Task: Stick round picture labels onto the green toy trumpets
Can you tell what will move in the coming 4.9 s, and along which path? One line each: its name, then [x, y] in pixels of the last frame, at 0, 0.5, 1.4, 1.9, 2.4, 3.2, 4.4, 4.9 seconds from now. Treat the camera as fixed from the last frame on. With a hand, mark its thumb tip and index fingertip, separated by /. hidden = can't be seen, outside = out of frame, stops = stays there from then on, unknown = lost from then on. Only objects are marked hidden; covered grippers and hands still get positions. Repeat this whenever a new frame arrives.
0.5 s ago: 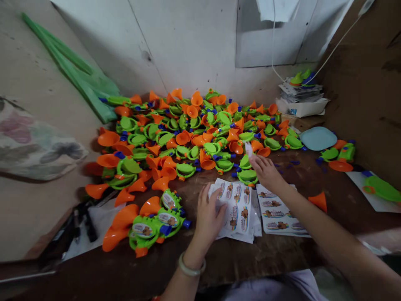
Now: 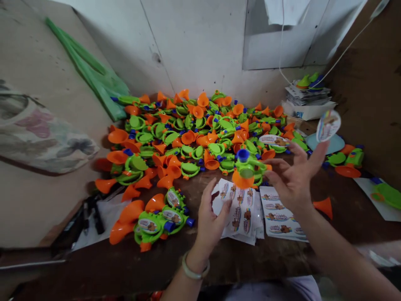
green toy trumpet with orange bell: hidden hidden [225, 209] [226, 205] [224, 208] [247, 187] [222, 208] [222, 207]
oval picture label: hidden [248, 177] [239, 209] [238, 208] [231, 212] [248, 188] hidden hidden
oval picture label: [262, 159] [274, 169] [270, 166] [268, 164] [273, 158] [323, 163] [231, 213] [231, 213]

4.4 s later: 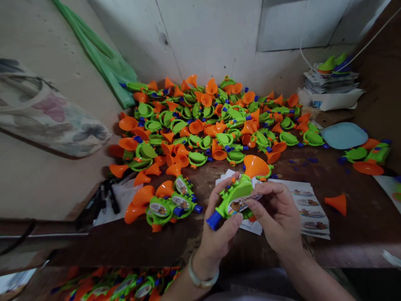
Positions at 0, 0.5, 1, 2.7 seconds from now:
green toy trumpet with orange bell: [237, 196] [237, 195] [238, 205] hidden
left hand: [241, 215]/[230, 182] [240, 211]/[231, 182] [242, 220]/[234, 193] unknown
right hand: [247, 198]/[257, 196] [248, 199]/[258, 197] [250, 193]/[253, 196] [197, 279]/[186, 269]

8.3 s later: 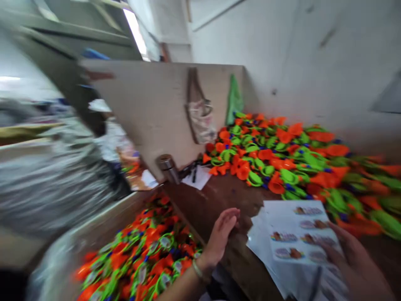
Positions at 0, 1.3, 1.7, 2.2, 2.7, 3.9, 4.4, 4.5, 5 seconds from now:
white sheet of picture labels: hidden [280, 224] [283, 222] [284, 224] [290, 243] [295, 233] [295, 233] hidden hidden
green toy trumpet with orange bell: hidden [259, 180] [259, 180] [259, 180] [259, 180] [255, 212] [292, 264] [283, 232] [287, 230]
oval picture label: hidden hidden hidden hidden hidden [359, 274] [335, 250] [303, 236] [294, 229]
oval picture label: hidden hidden hidden hidden hidden [372, 205] [340, 190] [369, 197] [376, 214]
left hand: [233, 215]/[238, 211] [273, 234]/[275, 233] [270, 216]/[268, 214] [279, 224]/[276, 223] [275, 232]/[273, 217] [256, 197]/[260, 200] [298, 269]/[299, 238] [293, 256]/[291, 223] [284, 245]/[276, 202]

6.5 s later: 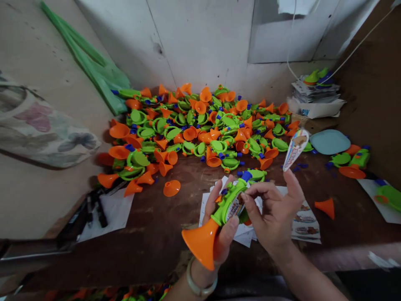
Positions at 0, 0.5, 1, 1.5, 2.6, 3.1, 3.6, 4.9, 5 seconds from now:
white sheet of picture labels: hidden hidden hidden hidden hidden hidden [236, 209] [246, 229] [246, 228]
green toy trumpet with orange bell: [231, 203] [244, 200] [238, 205] [233, 203] [235, 203] [232, 206] [179, 216] [175, 219] [175, 219]
oval picture label: [234, 208] [241, 201] hidden hidden hidden hidden hidden hidden hidden
oval picture label: [296, 149] [271, 163] [253, 187] [237, 208] [239, 207] [236, 207] hidden [175, 217] [175, 217]
left hand: [231, 216]/[217, 184] [232, 195]/[239, 194] [244, 215]/[232, 190] [233, 223]/[223, 187] [234, 215]/[225, 194] [229, 217]/[219, 198] [185, 223]/[187, 206] [241, 195]/[246, 181] [243, 200]/[245, 184]
right hand: [243, 196]/[273, 172] [262, 193]/[275, 185] [260, 208]/[262, 211] [246, 201]/[253, 203] [248, 196]/[251, 201] [250, 188]/[261, 178] [249, 207]/[253, 192] [250, 202]/[243, 198] [251, 204]/[243, 202]

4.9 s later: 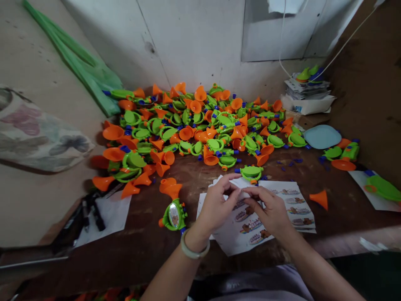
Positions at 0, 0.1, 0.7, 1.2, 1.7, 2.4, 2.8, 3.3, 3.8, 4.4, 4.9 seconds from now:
white sheet of picture labels: [244, 222] [245, 221] [243, 218] [236, 214] [241, 209] [235, 211] [235, 211] hidden hidden hidden hidden
green toy trumpet with orange bell: [216, 145] [216, 145] [216, 145] [216, 145] [216, 145] [216, 145] [207, 137] [233, 215] [242, 204] [236, 198] [237, 197]
oval picture label: hidden hidden hidden hidden hidden hidden hidden [243, 153] [270, 158] [244, 200] [243, 204]
oval picture label: hidden hidden hidden hidden hidden [274, 156] [293, 159] [268, 151] [289, 157] [273, 150] [267, 153]
left hand: [239, 190]/[244, 177] [241, 195]/[243, 180] [239, 197]/[234, 183] [233, 193]/[228, 181] [234, 198]/[235, 185] [224, 170]/[227, 161] [210, 144]/[210, 136] [229, 189]/[228, 191] [242, 222]/[226, 186] [236, 218]/[224, 186] [240, 214]/[228, 186]
right hand: [248, 197]/[241, 193] [249, 199]/[240, 196] [254, 211]/[245, 213] [246, 233]/[240, 243] [250, 215]/[247, 201] [253, 200]/[255, 188] [261, 201]/[288, 177] [231, 212]/[262, 170] [252, 192]/[292, 163] [251, 195]/[275, 162] [249, 198]/[271, 164]

